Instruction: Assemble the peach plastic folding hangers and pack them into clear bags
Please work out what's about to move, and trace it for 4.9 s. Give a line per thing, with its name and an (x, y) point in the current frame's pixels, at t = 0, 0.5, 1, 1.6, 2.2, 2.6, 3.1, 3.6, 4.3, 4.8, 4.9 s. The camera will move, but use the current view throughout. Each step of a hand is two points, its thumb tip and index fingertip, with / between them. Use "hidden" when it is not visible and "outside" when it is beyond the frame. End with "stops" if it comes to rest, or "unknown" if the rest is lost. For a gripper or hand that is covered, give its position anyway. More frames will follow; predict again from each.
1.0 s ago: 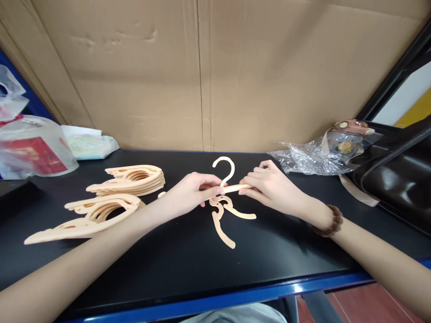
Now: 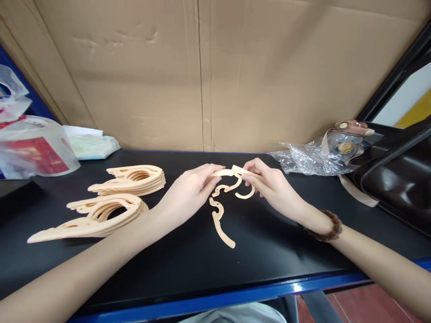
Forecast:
peach folding hanger body with hook: (232, 172) (227, 166) (217, 181) (220, 198) (219, 200) (221, 194) (221, 196) (211, 196) (213, 188) (204, 188) (206, 188)
peach hanger inner arm piece: (245, 173) (228, 196) (242, 182) (261, 216) (261, 217) (263, 208) (262, 216) (267, 196) (254, 177) stops
left hand: (220, 177)/(228, 174) (224, 171)/(226, 172) (232, 183)/(225, 186) (244, 197)/(244, 208) (239, 189)/(239, 205) (241, 187)/(242, 199) (240, 189)/(240, 200) (234, 188)/(232, 202) (225, 182)/(229, 172) (229, 177)/(225, 187) (227, 170)/(229, 192)
right hand: (244, 174)/(244, 176) (235, 191)/(229, 206) (241, 185)/(235, 182) (241, 196)/(236, 184) (243, 198)/(247, 197) (249, 193)/(244, 186) (250, 194)/(246, 200) (251, 179)/(247, 185) (256, 172)/(251, 168) (246, 176)/(247, 192) (248, 177)/(243, 183)

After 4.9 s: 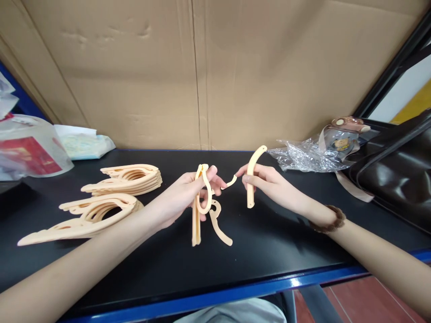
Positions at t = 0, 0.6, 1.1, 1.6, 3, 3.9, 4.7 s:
peach folding hanger body with hook: (201, 187) (194, 246) (235, 182) (232, 179) (223, 184) (223, 185) (221, 187)
peach hanger inner arm piece: (252, 174) (255, 213) (262, 168) (251, 166) (236, 193) (236, 193) (235, 196)
left hand: (223, 168)/(225, 190) (246, 238)/(245, 253) (238, 200)/(241, 193) (226, 197)/(236, 180) (227, 188)/(231, 189) (226, 189)/(231, 192) (226, 190)/(227, 195)
right hand: (244, 175)/(239, 181) (229, 225)/(221, 223) (242, 171)/(243, 177) (239, 172)/(240, 180) (235, 196)/(231, 200) (235, 198)/(233, 204) (234, 199)/(230, 204)

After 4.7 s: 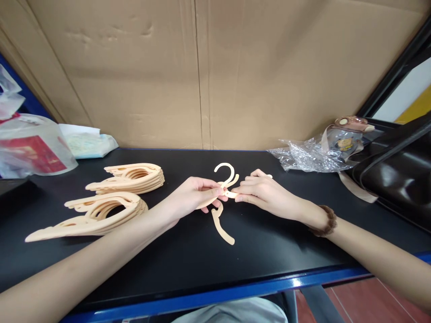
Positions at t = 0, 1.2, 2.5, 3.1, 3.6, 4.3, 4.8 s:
peach folding hanger body with hook: (224, 187) (221, 186) (224, 180) (240, 164) (243, 165) (248, 170) (240, 171)
peach hanger inner arm piece: (238, 196) (238, 192) (236, 186) (252, 172) (253, 171) (261, 176) (268, 180)
peach notched hanger end piece: (233, 182) (233, 182) (233, 182) (233, 182) (233, 182) (221, 178) (206, 169)
left hand: (228, 189)/(229, 195) (227, 186)/(232, 190) (229, 191)/(234, 182) (210, 178)/(218, 178) (209, 186)/(226, 186) (216, 188)/(220, 191) (206, 171)/(203, 177)
right hand: (237, 198)/(232, 203) (236, 195)/(234, 197) (235, 187)/(240, 196) (247, 168)/(252, 176) (249, 169)/(257, 174) (256, 173)/(264, 178) (243, 176)/(240, 161)

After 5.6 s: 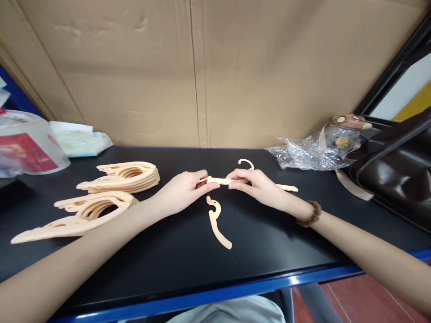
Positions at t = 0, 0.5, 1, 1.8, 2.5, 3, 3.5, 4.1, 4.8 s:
peach folding hanger body with hook: (236, 181) (236, 180) (235, 182) (233, 186) (233, 183) (223, 177) (219, 192) (216, 183) (210, 188)
peach hanger inner arm piece: (281, 187) (282, 186) (282, 187) (281, 188) hidden hidden (231, 179) hidden hidden
peach notched hanger end piece: (201, 180) (202, 180) (199, 183) (181, 185) (179, 177) hidden hidden (200, 169) (201, 171)
peach notched hanger end piece: (216, 229) (216, 229) (216, 229) (216, 229) (216, 229) (216, 229) (216, 229) (225, 217) (245, 192)
left hand: (219, 185)/(199, 190) (218, 185)/(199, 190) (216, 185)/(199, 191) (215, 191)/(199, 194) (193, 178)/(201, 188) (203, 185)/(213, 178) (194, 184)/(203, 189) (218, 188)/(221, 192) (208, 195)/(219, 196)
right hand: (230, 185)/(226, 186) (231, 185)/(227, 185) (230, 187)/(226, 188) (230, 189)/(227, 194) (237, 186)/(234, 180) (227, 196)/(223, 190) (237, 202)/(226, 198) (234, 221)/(238, 209) (246, 192)/(255, 192)

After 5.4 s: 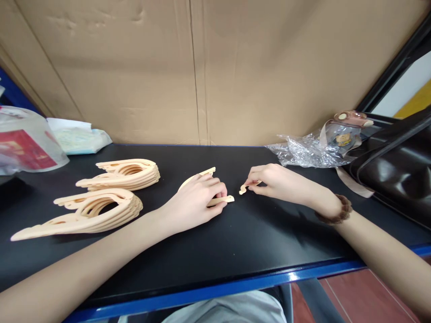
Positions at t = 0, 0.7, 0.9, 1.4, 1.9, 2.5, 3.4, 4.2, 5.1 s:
peach folding hanger body with hook: (210, 196) (208, 189) (208, 188) (207, 187) (202, 186) (191, 186) (187, 188) (187, 188) (193, 190)
peach notched hanger end piece: (201, 175) (204, 172) (205, 172) (204, 171) (203, 169) (198, 164) (189, 165) (182, 161) (170, 170)
peach notched hanger end piece: (251, 184) (243, 187) (246, 190) (245, 189) (242, 188) (249, 195) (242, 191) (243, 194) (251, 192)
left hand: (225, 200)/(222, 204) (223, 197)/(221, 199) (222, 194)/(220, 196) (223, 195)/(218, 196) (224, 195)/(217, 197) (230, 195)/(219, 197) (231, 195)/(220, 199) (230, 198)/(222, 203) (230, 201)/(225, 202)
right hand: (250, 185)/(246, 190) (241, 187)/(240, 190) (241, 186)/(240, 192) (239, 189)/(240, 193) (237, 189)/(235, 190) (234, 195)/(238, 195) (235, 196)/(237, 192) (234, 205)/(238, 200) (237, 203)/(243, 198)

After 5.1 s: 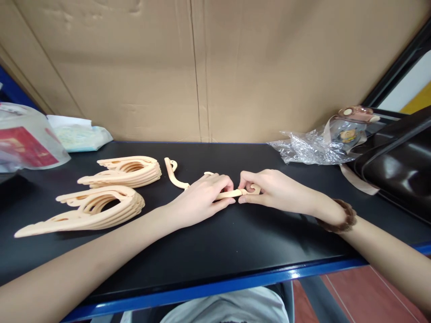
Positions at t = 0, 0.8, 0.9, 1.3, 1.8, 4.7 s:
peach folding hanger body with hook: (195, 187) (206, 194) (215, 193) (223, 187) (227, 190) hidden
peach notched hanger end piece: (172, 167) (171, 175) (176, 178) hidden hidden hidden
peach notched hanger end piece: (255, 189) (257, 187) (259, 181) (262, 166) hidden hidden
left hand: (233, 198)/(228, 199) (234, 201)/(230, 192) (233, 198)/(228, 189) (227, 196)/(227, 175) (219, 169)/(224, 162) unknown
right hand: (240, 200)/(246, 195) (250, 191)/(252, 190) (259, 180)/(258, 182) (277, 172)/(265, 177) (249, 187)/(243, 192) (256, 161)/(253, 154)

